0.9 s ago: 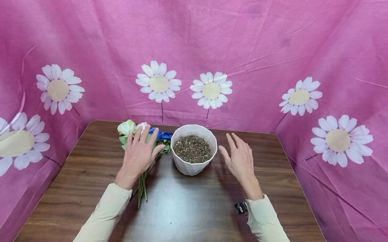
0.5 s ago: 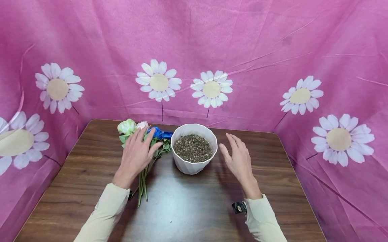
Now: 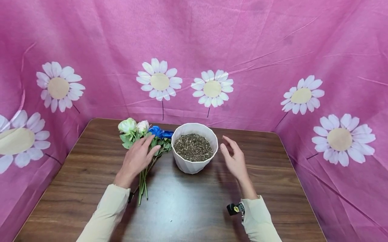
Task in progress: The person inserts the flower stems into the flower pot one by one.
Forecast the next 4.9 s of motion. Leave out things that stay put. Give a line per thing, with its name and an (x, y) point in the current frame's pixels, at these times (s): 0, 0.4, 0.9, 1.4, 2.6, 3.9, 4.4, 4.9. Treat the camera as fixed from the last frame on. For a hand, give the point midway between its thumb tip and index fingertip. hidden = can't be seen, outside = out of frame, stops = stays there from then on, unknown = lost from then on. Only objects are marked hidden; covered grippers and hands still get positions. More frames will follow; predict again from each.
dark blue rose: (164, 145) (164, 145) (164, 145) (161, 148) (155, 128) (135, 114) (128, 109) (128, 100)
left hand: (159, 140) (156, 152) (157, 160) (158, 165) (155, 144) (147, 131) (144, 123) (147, 115)

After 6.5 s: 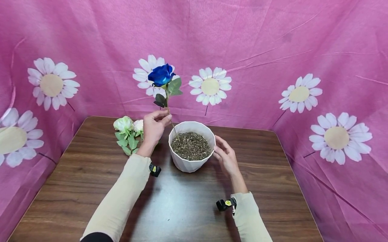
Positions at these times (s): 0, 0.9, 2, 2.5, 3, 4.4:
dark blue rose: (167, 98) (172, 102) (173, 104) (173, 104) (172, 103) (168, 106)
left hand: (173, 114) (179, 118) (179, 120) (179, 120) (178, 118) (149, 137)

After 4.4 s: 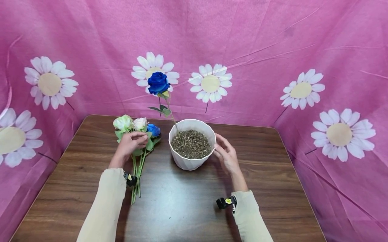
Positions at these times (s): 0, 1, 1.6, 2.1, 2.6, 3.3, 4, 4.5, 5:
pale pink rose: (140, 131) (141, 138) (140, 136) (135, 124) (132, 121) (129, 119) (125, 112) (129, 104) (138, 98)
left hand: (149, 136) (145, 149) (142, 140) (139, 129) (136, 123) (132, 120) (130, 113) (138, 107) (147, 104)

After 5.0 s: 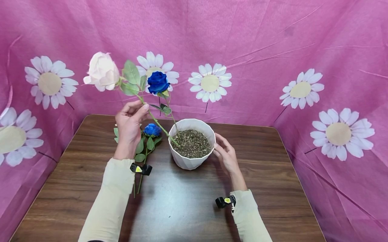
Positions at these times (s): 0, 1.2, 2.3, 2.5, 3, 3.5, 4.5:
pale pink rose: (138, 97) (162, 98) (160, 106) (158, 107) (161, 110) (161, 112) (165, 106)
left hand: (147, 103) (169, 107) (166, 114) (166, 115) (168, 118) (169, 120) (159, 123)

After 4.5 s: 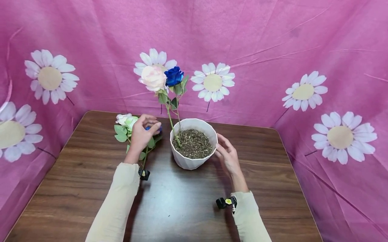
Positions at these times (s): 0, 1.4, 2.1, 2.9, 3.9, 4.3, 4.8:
light green rose: (132, 126) (132, 126) (137, 144) (134, 133) (128, 122) (132, 124) (132, 122)
left hand: (161, 121) (137, 139) (140, 142) (140, 133) (129, 111) stops

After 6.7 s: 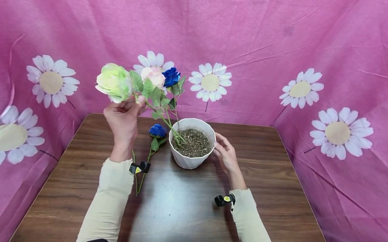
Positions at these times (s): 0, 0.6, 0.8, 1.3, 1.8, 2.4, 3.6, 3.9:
light green rose: (149, 106) (167, 109) (173, 108) (188, 104) (193, 103) stops
left hand: (143, 95) (162, 96) (170, 96) (191, 93) (197, 92) (197, 95) (199, 95) (201, 95)

